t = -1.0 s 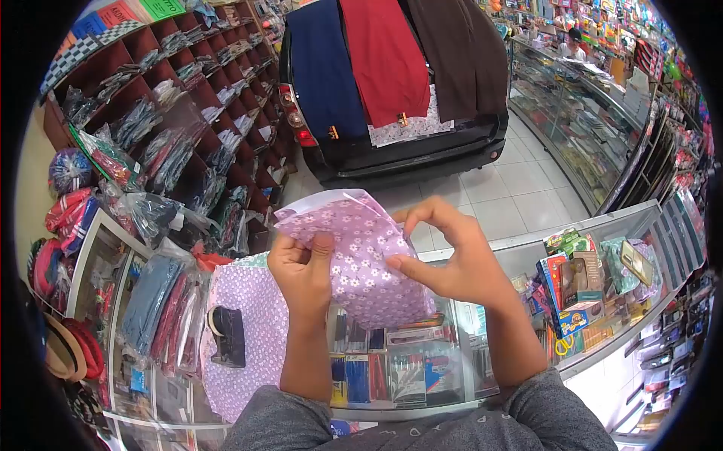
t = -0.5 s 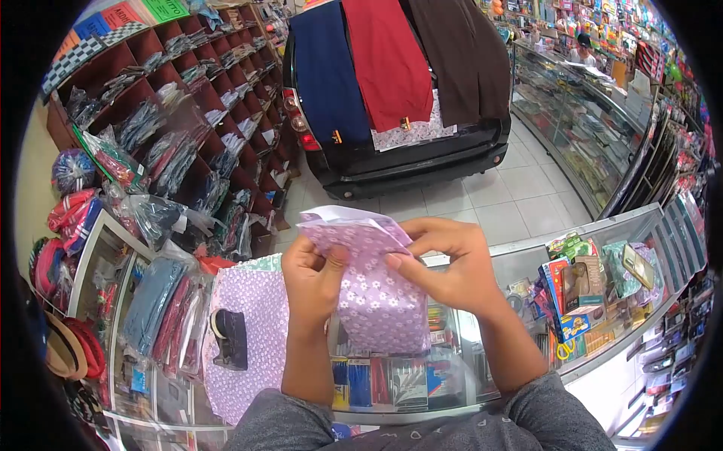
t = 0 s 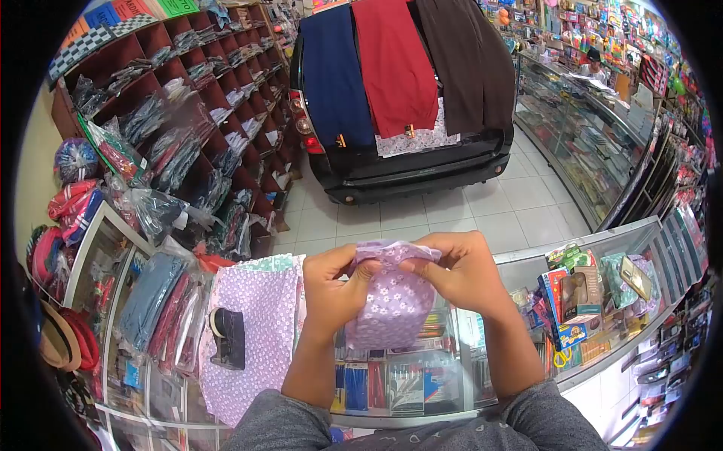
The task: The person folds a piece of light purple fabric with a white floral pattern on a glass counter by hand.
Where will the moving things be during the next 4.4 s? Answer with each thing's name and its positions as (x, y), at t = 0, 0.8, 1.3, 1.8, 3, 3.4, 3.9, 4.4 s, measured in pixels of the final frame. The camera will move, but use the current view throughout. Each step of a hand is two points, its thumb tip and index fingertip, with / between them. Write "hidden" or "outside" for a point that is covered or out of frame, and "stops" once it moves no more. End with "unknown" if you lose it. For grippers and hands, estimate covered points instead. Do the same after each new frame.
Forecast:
light purple floral wrapping paper bag: (390, 294) (393, 298) (393, 297) (400, 279) (391, 245) (389, 245) (387, 249) (391, 265)
left hand: (383, 263)/(377, 252) (390, 265)/(384, 253) (387, 260)/(378, 244) (394, 263)/(392, 254) (371, 244)/(363, 241) (368, 248)/(359, 244) (360, 240)/(327, 211) (370, 249)/(359, 223)
right hand: (402, 268)/(399, 255) (406, 271)/(402, 262) (408, 261)/(402, 253) (421, 241)/(428, 212) (414, 240)/(411, 233) (412, 255)/(412, 246) (418, 247)/(429, 258) (421, 242)/(416, 233)

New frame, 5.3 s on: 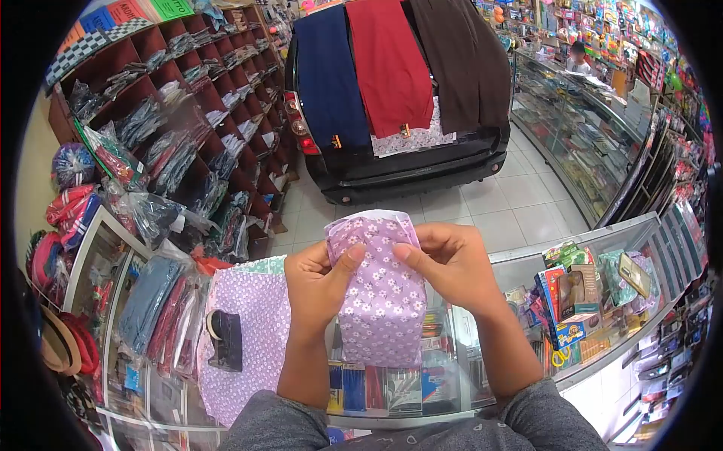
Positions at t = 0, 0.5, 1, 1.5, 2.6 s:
light purple floral wrapping paper bag: (381, 289) (384, 292) (390, 307) (390, 325) (396, 309)
left hand: (363, 249)/(363, 242) (375, 259)/(373, 246) (381, 264)/(380, 263) (375, 249)/(381, 255) (378, 265)/(379, 265)

